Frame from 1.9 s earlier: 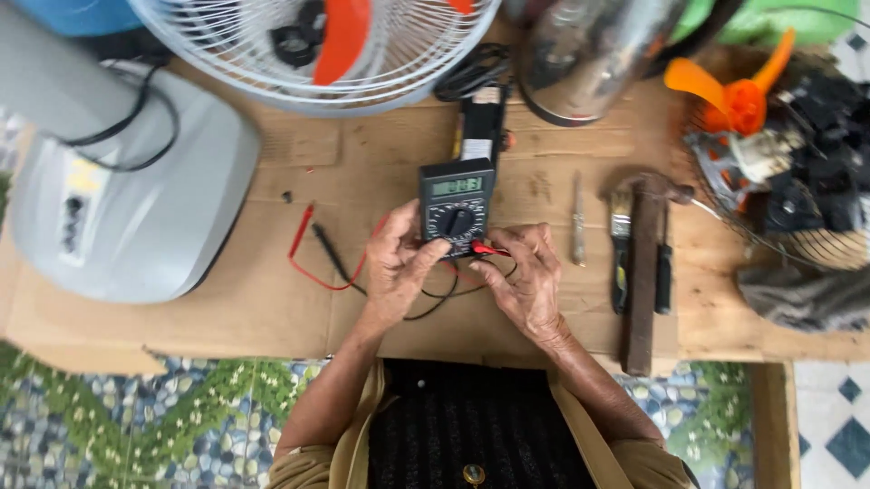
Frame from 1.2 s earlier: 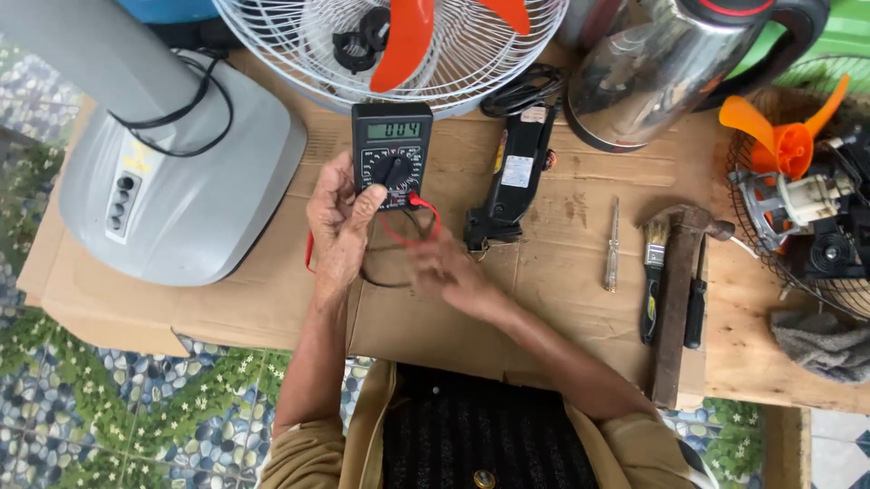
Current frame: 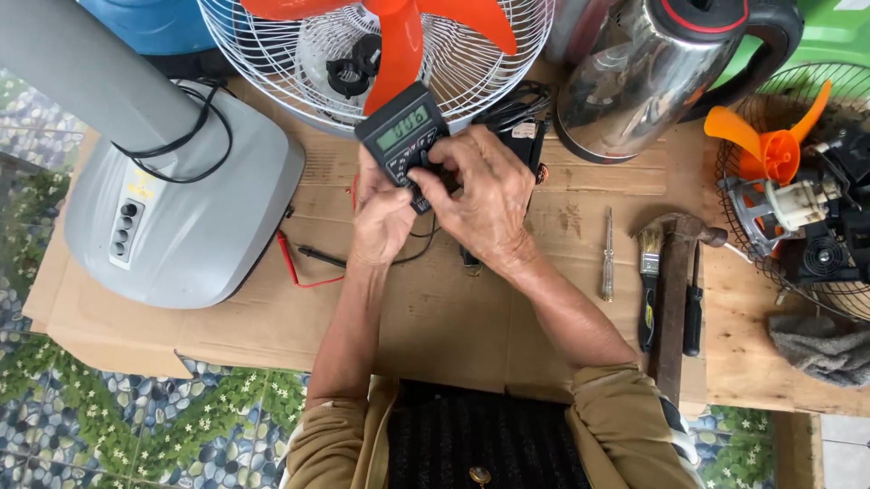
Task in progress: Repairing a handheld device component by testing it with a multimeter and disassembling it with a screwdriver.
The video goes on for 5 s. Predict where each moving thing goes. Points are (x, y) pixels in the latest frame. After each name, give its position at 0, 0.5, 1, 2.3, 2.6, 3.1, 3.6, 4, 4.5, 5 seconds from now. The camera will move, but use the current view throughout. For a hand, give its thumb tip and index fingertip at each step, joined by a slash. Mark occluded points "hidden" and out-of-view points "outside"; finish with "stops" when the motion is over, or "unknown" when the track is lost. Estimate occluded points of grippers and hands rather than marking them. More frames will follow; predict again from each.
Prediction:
black digital multimeter with test leads: (409, 145) (416, 155) (404, 157) (412, 170) (368, 182) (331, 195) (325, 185) (330, 184) (335, 193) (335, 193)
left hand: (405, 184)/(389, 126) (365, 161)/(417, 130) (350, 153)/(427, 127) (366, 161)/(412, 145) (323, 166)/(371, 153) (319, 176)/(305, 174) (311, 178)/(296, 161) (314, 173)/(301, 151) (484, 225)/(482, 206) (485, 233)/(491, 204)
right hand: (411, 163)/(431, 156) (419, 172)/(435, 167) (415, 177)/(423, 172) (427, 193)/(427, 184) (435, 186)/(436, 182) (400, 234)/(395, 218) (376, 279)/(365, 246) (442, 242)/(434, 227) (525, 227)/(535, 202) (532, 273)/(537, 256)

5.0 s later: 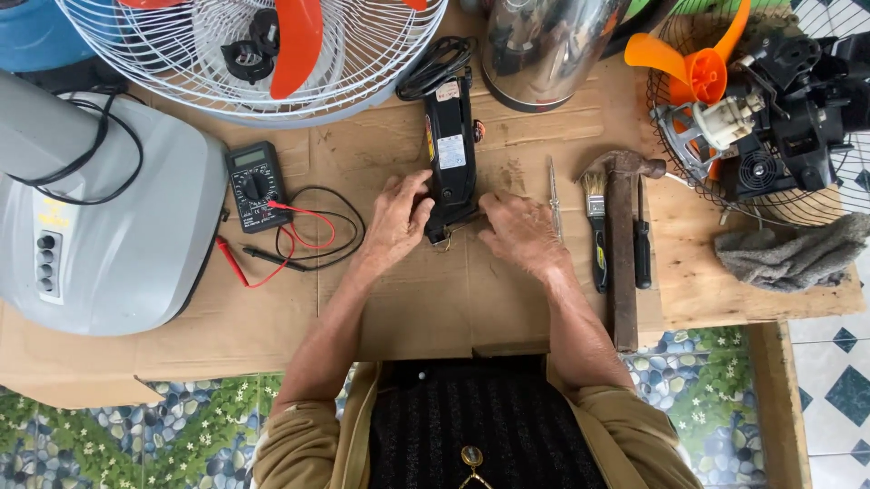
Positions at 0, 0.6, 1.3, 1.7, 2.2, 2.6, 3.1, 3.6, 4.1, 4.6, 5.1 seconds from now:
long black plastic housing with wires: (451, 158) (459, 152) (468, 158) (468, 156) (466, 173) (459, 195) (490, 200) (490, 204) (463, 198) (389, 202) (414, 233)
coiled black power cord with white plug: (435, 68) (435, 68) (435, 68) (435, 68) (453, 85) (458, 107) (475, 113) (479, 113) (411, 117) (402, 131) (392, 146)
left hand: (429, 201)/(429, 170) (429, 196)/(435, 179) (454, 219)/(452, 196) (457, 228)/(450, 200) (466, 250)/(445, 212) (470, 277)/(466, 233) (483, 224)/(477, 195) (473, 199)/(455, 169) (454, 202)/(465, 193) (390, 238)/(392, 198) (396, 271)/(420, 206)
right hand: (483, 233)/(485, 216) (476, 226)/(487, 214) (476, 217)/(474, 206) (432, 285)/(417, 266) (420, 325)/(412, 310) (447, 311)/(449, 272) (501, 265)/(521, 215) (485, 248)/(517, 183) (479, 267)/(480, 193) (501, 218)/(497, 184) (408, 182)/(395, 140)

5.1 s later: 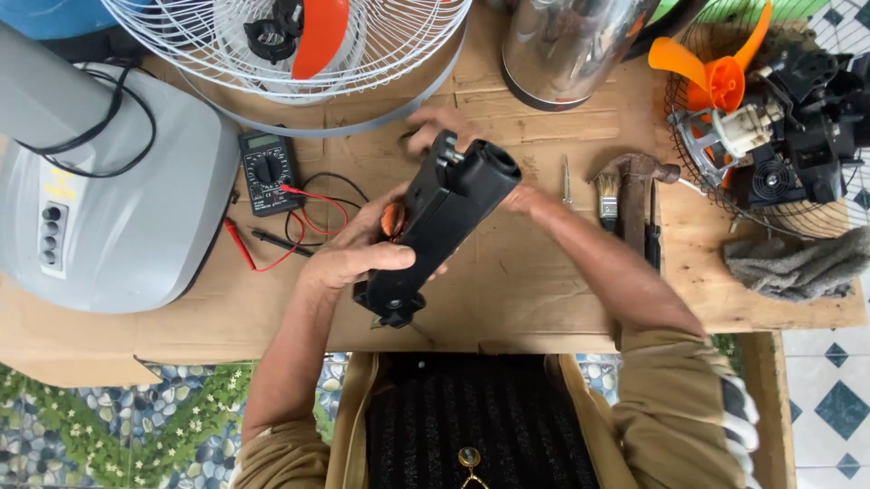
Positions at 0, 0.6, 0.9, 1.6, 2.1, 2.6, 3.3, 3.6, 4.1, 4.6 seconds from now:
long black plastic housing with wires: (435, 228) (448, 203) (460, 187) (463, 172) (463, 172) (462, 163) stops
coiled black power cord with white plug: (412, 141) (684, 41) (691, 43) (606, 93) (598, 135) (611, 150) stops
left hand: (418, 265)/(443, 202) (454, 240)/(452, 192) (462, 214)/(468, 158) (475, 192)/(470, 141) (478, 186)/(471, 139) (478, 184)/(465, 142) (460, 190)/(449, 147) stops
right hand: (431, 177)/(419, 135) (667, 40)/(639, 39) (601, 141)/(627, 79) (552, 135)/(569, 118) (522, 163)/(527, 147) (521, 150)/(537, 137) (525, 152)/(536, 127) (527, 157)/(528, 138) (513, 142)/(546, 138) (522, 154)/(538, 138)

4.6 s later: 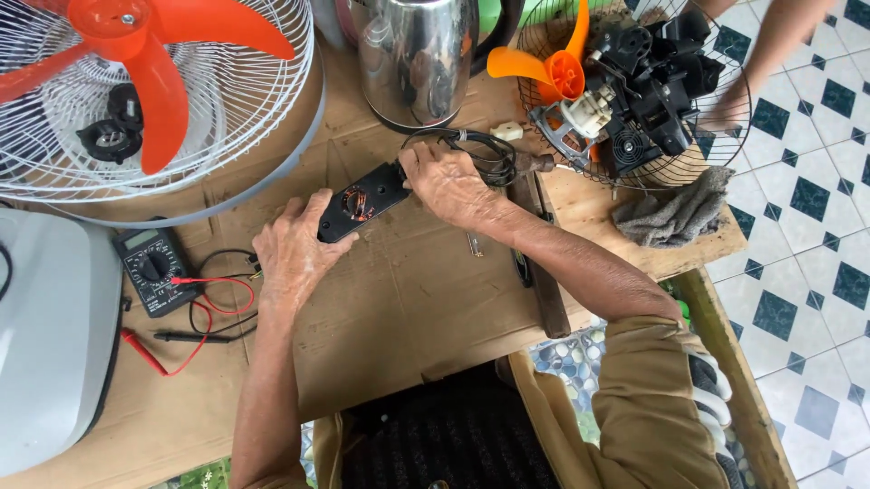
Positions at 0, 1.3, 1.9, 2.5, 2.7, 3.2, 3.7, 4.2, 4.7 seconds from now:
long black plastic housing with wires: (352, 209) (349, 211) (337, 211) (341, 216) (347, 211) (337, 218) (334, 222) stops
clear-handled tester screwdriver: (473, 242) (473, 242) (473, 242) (473, 242) (473, 242) (459, 230) (439, 231) (394, 218) (397, 226)
left hand: (354, 241)/(329, 196) (341, 245)/(316, 203) (343, 241)/(316, 200) (343, 242)/(316, 202) (343, 242)/(314, 201) (334, 233)/(306, 204) (309, 221)/(303, 207) (321, 241)/(310, 217) (332, 250)/(318, 217)
right hand: (405, 184)/(414, 165) (392, 184)/(399, 158) (348, 206)/(360, 192) (352, 191)/(383, 206) (413, 175)/(426, 183) (470, 254)/(478, 227) (474, 225)/(475, 216) (433, 219)/(433, 207) (433, 230)/(434, 223)

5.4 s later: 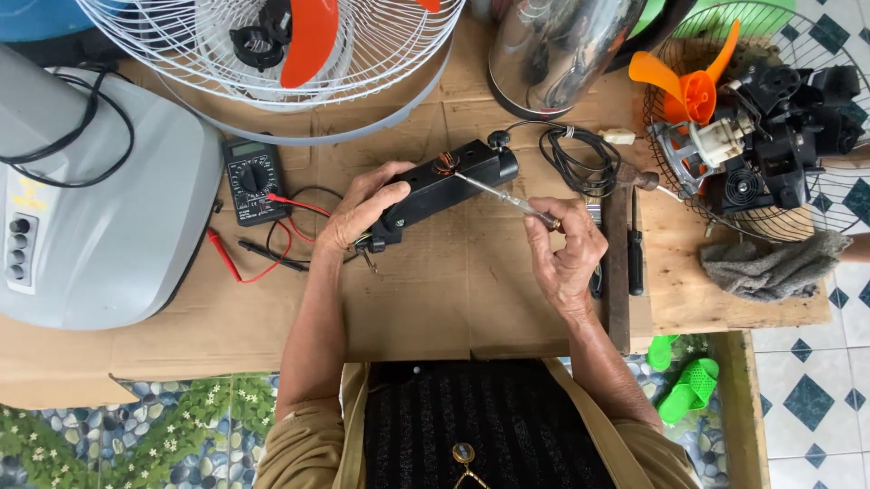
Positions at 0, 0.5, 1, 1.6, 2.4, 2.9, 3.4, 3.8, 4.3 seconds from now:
clear-handled tester screwdriver: (508, 200) (494, 207) (445, 241) (450, 241) (501, 204) (526, 192) (516, 214) (496, 225) (487, 223)
right hand: (528, 212)/(532, 204) (523, 217)/(524, 208) (464, 243)/(463, 233) (465, 248)/(469, 238) (501, 217)/(505, 208) (553, 214)/(551, 202) (540, 231)/(544, 221) (523, 236)/(518, 234) (495, 170)/(506, 154)

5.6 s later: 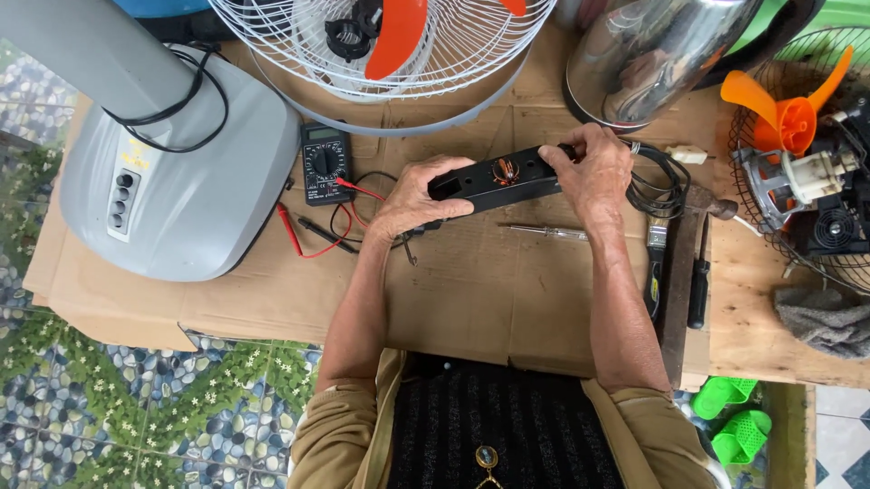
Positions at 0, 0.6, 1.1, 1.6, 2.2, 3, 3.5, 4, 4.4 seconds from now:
right hand: (544, 151)/(566, 144) (549, 149)/(558, 142) (547, 152)/(573, 146) (555, 155)/(564, 140) (554, 153)/(566, 140) (568, 152)/(560, 126) (563, 167)/(566, 144) (561, 167)/(557, 139) (559, 165)/(555, 147)

